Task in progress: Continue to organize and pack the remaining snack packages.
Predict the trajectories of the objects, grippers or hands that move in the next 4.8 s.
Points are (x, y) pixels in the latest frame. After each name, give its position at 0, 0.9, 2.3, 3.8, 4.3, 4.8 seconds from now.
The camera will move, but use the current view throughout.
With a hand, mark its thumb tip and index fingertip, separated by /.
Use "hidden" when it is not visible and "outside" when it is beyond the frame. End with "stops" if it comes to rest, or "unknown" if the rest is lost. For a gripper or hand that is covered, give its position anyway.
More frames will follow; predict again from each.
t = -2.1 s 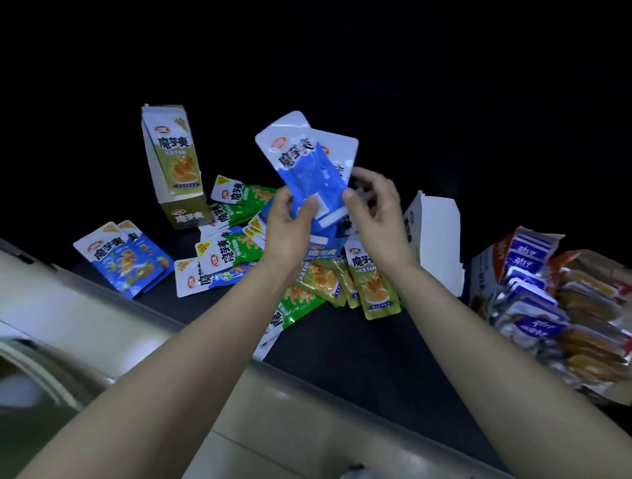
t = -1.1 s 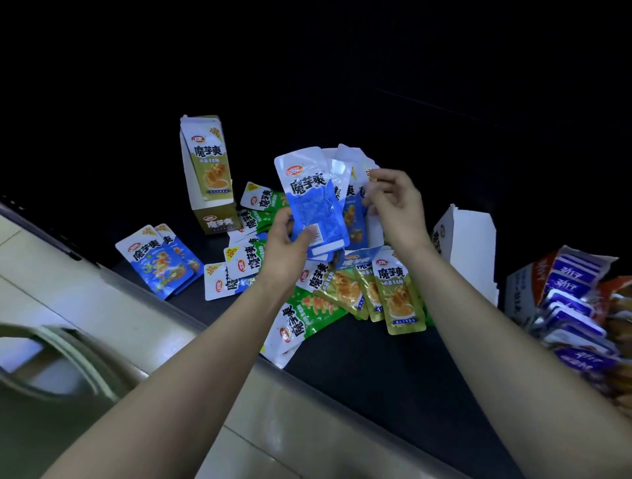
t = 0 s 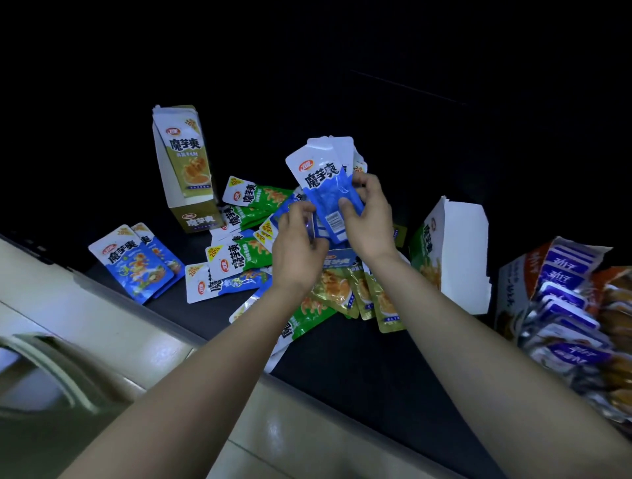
blue snack display box: (336, 232) (342, 214) (351, 206) (318, 230) (309, 213) (314, 217)
bunch of blue snack packets: (326, 190) (341, 204) (345, 195) (300, 211) stops
left hand: (319, 237)/(311, 207) (321, 207)/(314, 177) (324, 196)/(311, 166) (314, 214)/(300, 194) (290, 199)/(287, 185) (206, 206)/(208, 214)
right hand: (345, 198)/(350, 179) (360, 192)/(352, 173) (359, 161)/(353, 157) (332, 220)/(377, 181) (327, 201)/(331, 174) (239, 173)/(226, 154)

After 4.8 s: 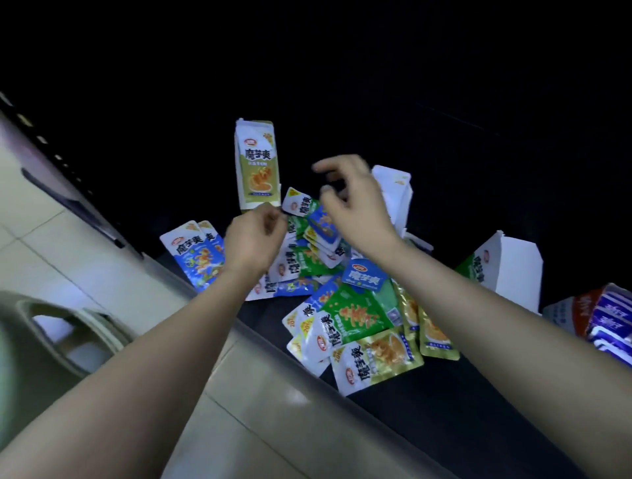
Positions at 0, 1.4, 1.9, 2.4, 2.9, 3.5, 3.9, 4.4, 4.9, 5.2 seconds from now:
blue snack display box: (380, 232) (380, 232) (377, 247) (371, 247) (361, 250) (369, 246) (371, 241) (370, 227) (325, 205) (279, 202)
gold snack display box: (258, 173) (258, 173) (258, 173) (258, 173) (258, 173) (258, 173) (258, 173) (260, 174) (242, 183) (229, 185)
pair of blue snack packets: (196, 255) (318, 204) (401, 182) (377, 195) (356, 222) (366, 229) (369, 236) (272, 198) stops
left hand: (283, 213)/(282, 221) (313, 202)/(301, 181) (361, 238)/(351, 221) (349, 237)/(344, 223) (335, 241)/(332, 237) (345, 239)/(339, 237) (351, 244)/(344, 241) (283, 222)/(275, 194) (233, 232)/(228, 229) (236, 233)/(234, 224)
right hand: (328, 188)/(317, 170) (326, 211)/(329, 196) (402, 194)/(409, 186) (381, 209)/(392, 203) (375, 217)/(381, 210) (352, 244)/(379, 224) (367, 233)/(383, 218) (387, 246)/(384, 209) (345, 222)/(341, 185) (295, 218)/(296, 183)

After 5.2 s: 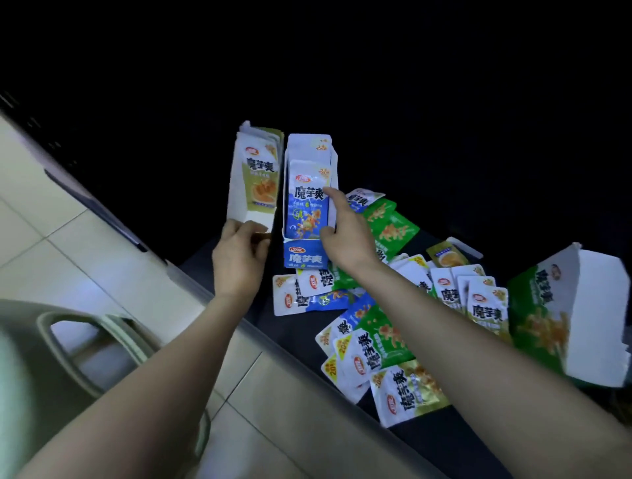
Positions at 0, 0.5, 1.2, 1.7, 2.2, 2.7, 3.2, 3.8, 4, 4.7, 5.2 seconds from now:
blue snack display box: (309, 205) (296, 203) stops
green snack display box: (570, 314) (570, 314) (570, 314) (570, 314) (570, 314) (570, 314) (587, 327) (583, 361) (581, 364) (614, 348) (603, 348)
bunch of green snack packets: (373, 346) (373, 346) (379, 334) (398, 300) (438, 283) (454, 287) outside outside outside (627, 311) (610, 311)
left hand: (263, 240)/(260, 230) (362, 289)/(359, 283) (367, 346)/(358, 311) (391, 290)/(397, 259) (440, 295)/(416, 271) (442, 273)/(430, 270) (590, 335)/(592, 301) (551, 334)/(576, 305) (555, 338)/(549, 324) (588, 345)/(581, 316) (561, 341)/(574, 320)
right hand: (328, 224)/(330, 184) (386, 274)/(381, 265) (411, 369)/(405, 330) (395, 300)/(398, 250) (463, 290)/(455, 283) (448, 288)/(446, 282) outside outside outside outside outside

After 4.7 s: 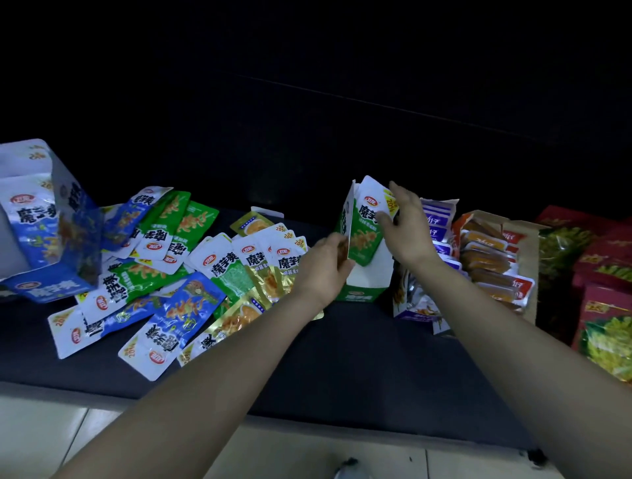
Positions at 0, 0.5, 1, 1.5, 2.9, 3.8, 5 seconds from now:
green snack display box: (365, 252) (359, 255) (353, 245) stops
gold snack packet: hidden hidden (298, 289) (305, 283) (313, 284) (231, 221) (201, 279)
bunch of gold snack packets: hidden hidden (292, 272) (292, 272) (292, 272) (292, 272) (275, 274)
left hand: (351, 257)/(346, 236) (333, 262)/(339, 242) (300, 245)/(300, 242) (239, 260)/(240, 232) (229, 257)/(237, 241) (225, 222)/(199, 191) (188, 272)/(173, 260)
right hand: (380, 211)/(392, 180) (376, 204)/(375, 190) (329, 180)/(320, 170) (282, 209)/(278, 199) (285, 213)/(283, 217) (256, 183)/(251, 187) (255, 281)/(285, 241)

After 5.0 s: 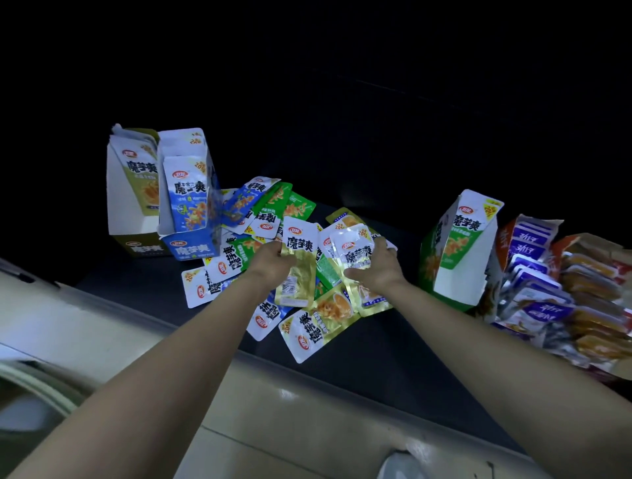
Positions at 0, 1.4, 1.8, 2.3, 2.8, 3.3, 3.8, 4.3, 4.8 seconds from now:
gold snack display box: (134, 194) (140, 196) (144, 211) (152, 250) (147, 245) (147, 241) (146, 238) (135, 226) (135, 226)
gold snack packet: (297, 262) (223, 192) (209, 203) (124, 181) (127, 181) (145, 220) (143, 226) (140, 222) (140, 222)
bunch of gold snack packets: (359, 269) (225, 171) (212, 179) (126, 146) (126, 148) (140, 173) (126, 189) (118, 181) hidden
blue snack packet: (267, 316) (267, 316) (267, 316) (267, 316) (267, 316) (267, 316) (267, 316) (267, 316) (288, 299)
blue snack packet: (207, 284) (207, 284) (207, 284) (207, 284) (207, 284) (207, 284) (207, 284) (207, 284) (257, 290)
left hand: (294, 253)/(278, 242) (145, 234)/(140, 215) (156, 265)/(162, 250) (101, 235)/(108, 214) (119, 229)/(102, 210) (122, 229)/(93, 200) (134, 234)/(104, 209) (180, 234)/(183, 228) (246, 308)/(236, 276)
right hand: (346, 271)/(374, 240) (204, 183)/(231, 171) (194, 191)/(234, 174) (112, 172)/(164, 146) (125, 176)/(161, 153) (143, 212)/(162, 199) (151, 199)/(150, 177) (211, 186)/(206, 183) (303, 308)/(289, 264)

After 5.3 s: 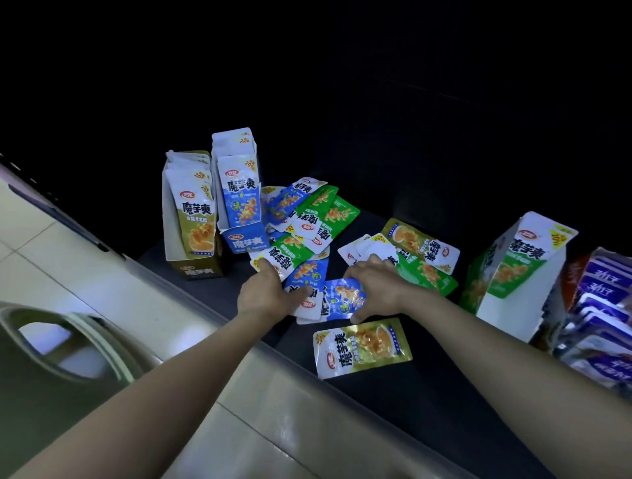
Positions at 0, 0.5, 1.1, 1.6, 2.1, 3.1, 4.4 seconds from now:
blue snack packet: (334, 299) (375, 253) (336, 262) (267, 275) (242, 267) (250, 293) (262, 289)
blue snack packet: (306, 281) (301, 295) (313, 250) (263, 254) (237, 246) (240, 274) (251, 275)
blue snack packet: hidden hidden hidden hidden (280, 248) (309, 284) (313, 266)
left hand: (307, 287)/(268, 272) (283, 292)/(284, 283) (292, 238)/(304, 249) (269, 258)/(263, 242) (245, 244)/(229, 236) (251, 272)/(244, 262) (264, 267)/(256, 263)
right hand: (349, 319)/(343, 276) (374, 245)/(379, 250) (344, 260)/(350, 252) (299, 245)/(288, 220) (290, 234)/(279, 205) (309, 297)/(289, 262) (287, 255)/(315, 247)

